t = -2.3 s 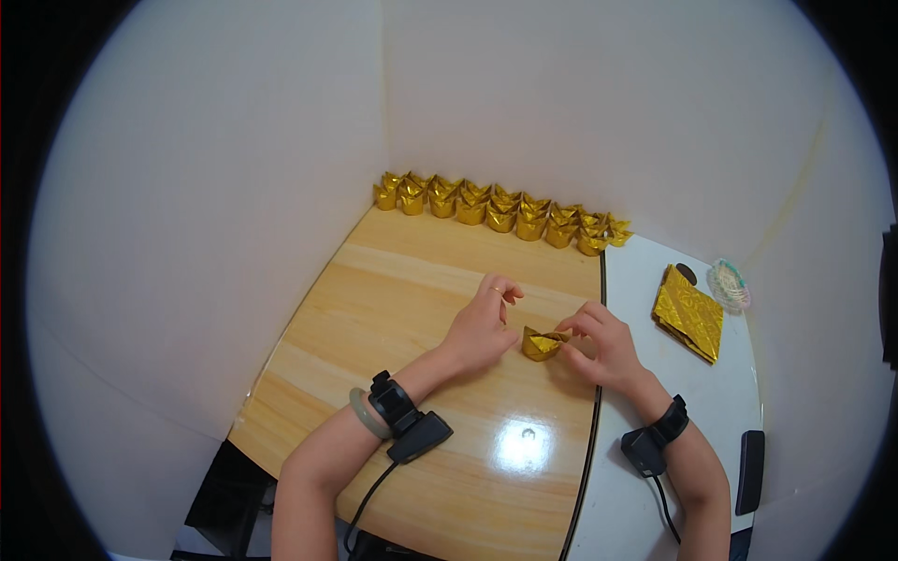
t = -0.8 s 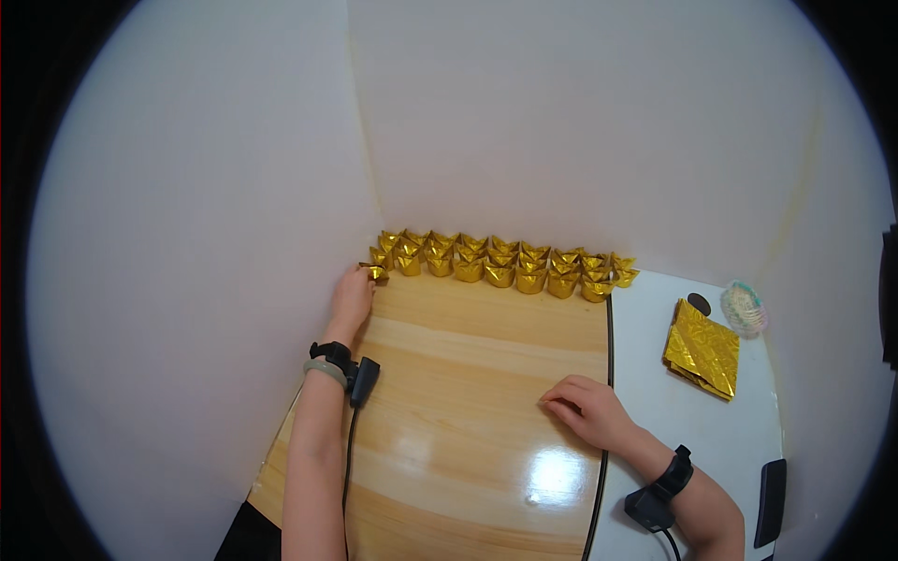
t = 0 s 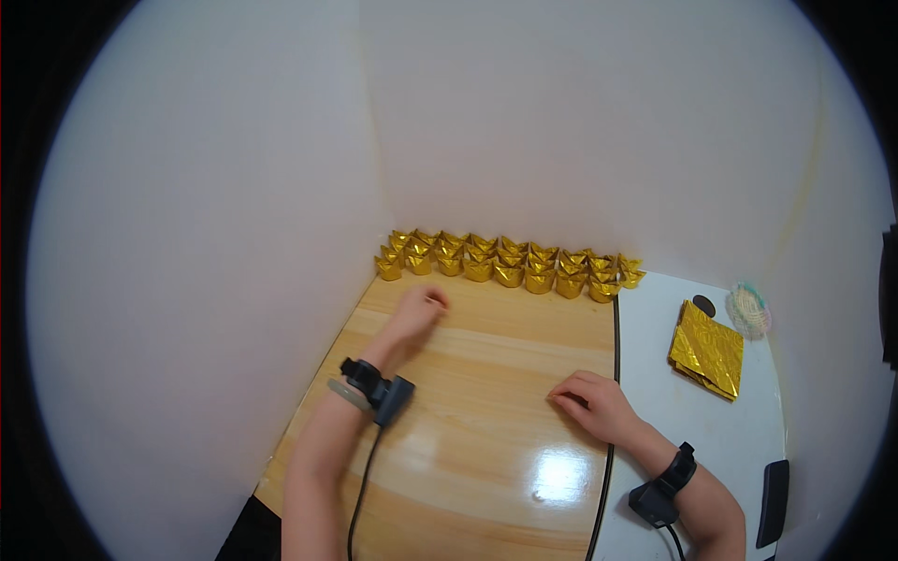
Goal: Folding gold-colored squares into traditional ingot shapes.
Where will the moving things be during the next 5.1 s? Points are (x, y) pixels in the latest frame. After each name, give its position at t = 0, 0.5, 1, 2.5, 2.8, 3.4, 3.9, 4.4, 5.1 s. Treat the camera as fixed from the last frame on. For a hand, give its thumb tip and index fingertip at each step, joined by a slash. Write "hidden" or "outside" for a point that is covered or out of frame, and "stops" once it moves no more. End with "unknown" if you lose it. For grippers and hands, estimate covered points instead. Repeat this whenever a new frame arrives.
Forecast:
gold foil paper sheet: (707, 348) (707, 348) (697, 331) (676, 330) (613, 374) (551, 364) (548, 383) (541, 393) (560, 381)
left hand: (436, 309)/(443, 309) (516, 348)/(523, 346) (512, 353)/(521, 355) (520, 360)/(528, 357) (534, 374)/(549, 341) (519, 356)/(517, 340) (529, 375)/(533, 367) (523, 358)/(529, 367) (527, 412)/(546, 363)
right hand: (558, 402)/(555, 398) (648, 352)/(673, 315) (655, 350)/(674, 338) (695, 305)/(682, 321) (648, 317)/(622, 334) (580, 391)/(593, 336) (569, 435)/(566, 386) (575, 424)/(566, 373) (596, 371)/(595, 340)

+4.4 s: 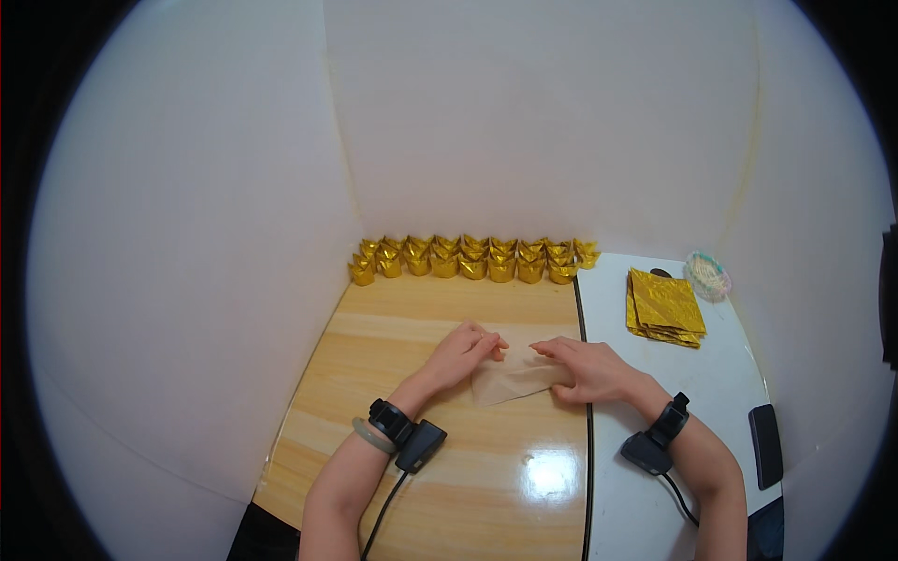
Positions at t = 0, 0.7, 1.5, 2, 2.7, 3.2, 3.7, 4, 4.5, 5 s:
gold foil paper sheet: (516, 367) (533, 355) (526, 351) (525, 357) (526, 349) (519, 363) (526, 368) stops
left hand: (496, 339)/(502, 349) (505, 388)/(518, 343) (496, 362)/(499, 317) (497, 356)/(500, 345) (488, 346)/(497, 338) (491, 359)/(489, 332) (499, 377)/(502, 366) (499, 382)/(506, 374) (504, 383)/(509, 360) (503, 377)/(503, 359)
right hand: (553, 395)/(538, 349) (565, 344)/(562, 318) (558, 368)/(558, 321) (558, 360)/(556, 348) (567, 359)/(558, 344) (566, 381)/(554, 372) (556, 372)/(549, 360) (558, 361)/(552, 342) (546, 363)/(549, 344) (550, 360)/(559, 349)

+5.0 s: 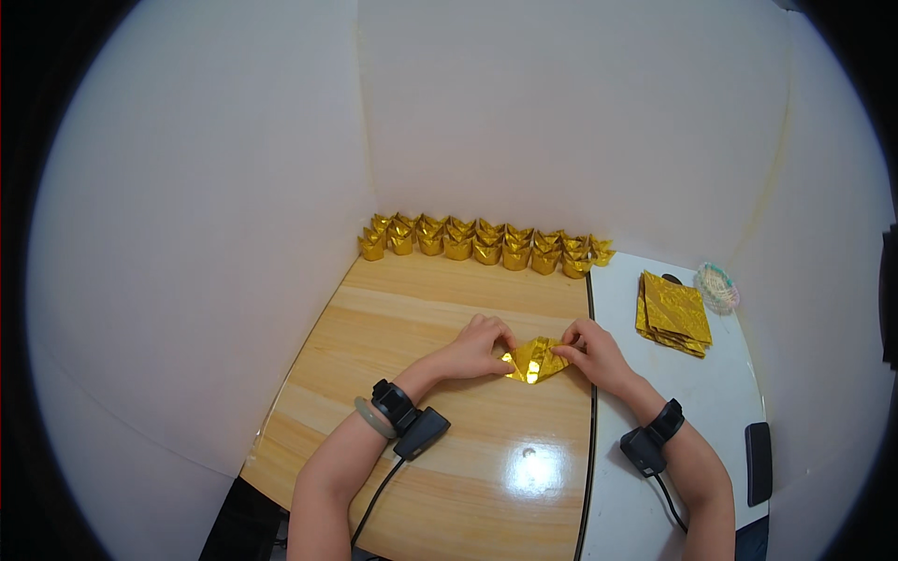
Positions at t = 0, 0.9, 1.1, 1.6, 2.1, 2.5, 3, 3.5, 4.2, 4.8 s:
left hand: (508, 367)/(510, 349) (508, 368)/(514, 354) (511, 375)/(518, 358) (512, 391)/(522, 365) (521, 397)/(525, 367) (509, 383)/(506, 369) (507, 350)/(501, 346) (513, 366)/(532, 357) (512, 367)/(534, 362) (518, 368)/(529, 352)
right hand: (557, 354)/(567, 344) (569, 359)/(566, 350) (558, 365)/(560, 352) (548, 387)/(552, 367) (547, 388)/(551, 367) (550, 381)/(559, 364) (550, 360)/(551, 348) (551, 364)/(550, 351) (572, 357)/(575, 347) (552, 368)/(547, 354)

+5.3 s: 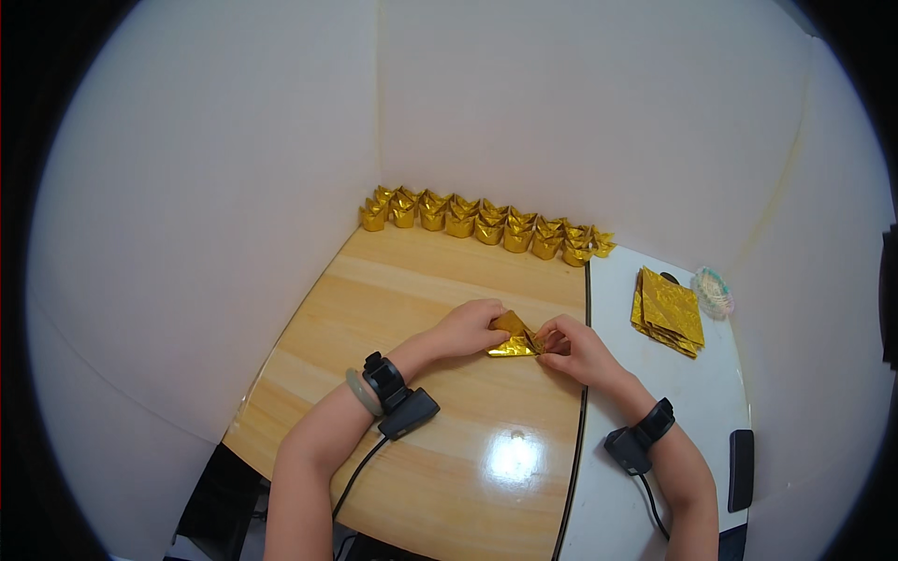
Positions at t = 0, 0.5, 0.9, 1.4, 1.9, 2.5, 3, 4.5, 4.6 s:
gold foil paper sheet: (515, 338) (516, 345) (522, 351) (521, 355) (536, 332) (531, 332) (520, 352) stops
left hand: (505, 339)/(507, 325) (501, 344)/(516, 332) (508, 349)/(513, 343) (517, 357)/(520, 341) (531, 327)/(530, 316) (516, 324)/(527, 315) (509, 347)/(519, 340) (512, 363)/(510, 346) (512, 363)/(510, 346)
right hand: (542, 359)/(542, 339) (539, 359)/(537, 344) (543, 353)/(545, 337) (535, 361)/(538, 340) (538, 346)/(541, 316) (559, 341)/(549, 333) (556, 360)/(543, 353) (550, 364)/(541, 354) (549, 365)/(541, 358)

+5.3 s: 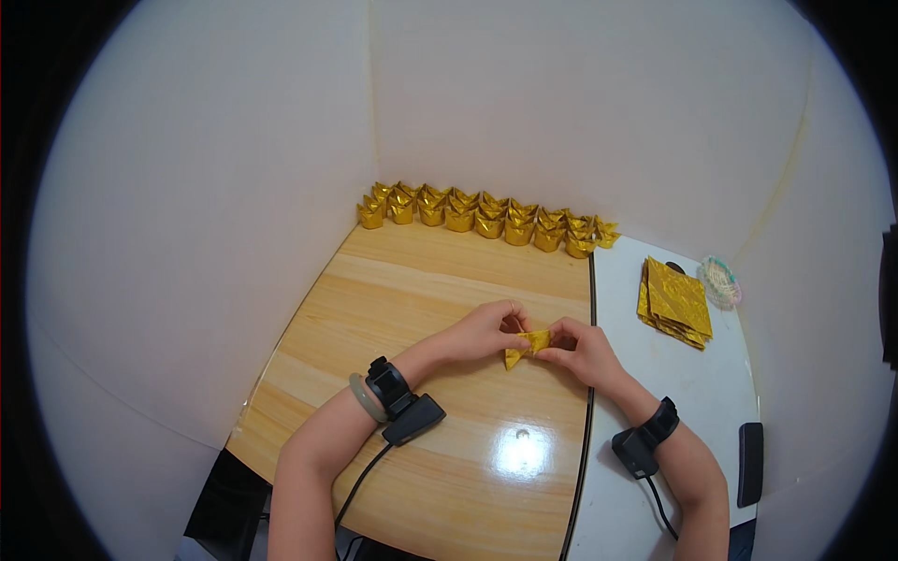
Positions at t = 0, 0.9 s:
gold foil paper sheet: (528, 345) (549, 317)
left hand: (528, 346)/(527, 333) (538, 328)/(537, 330)
right hand: (540, 355)/(549, 334) (562, 322)/(560, 321)

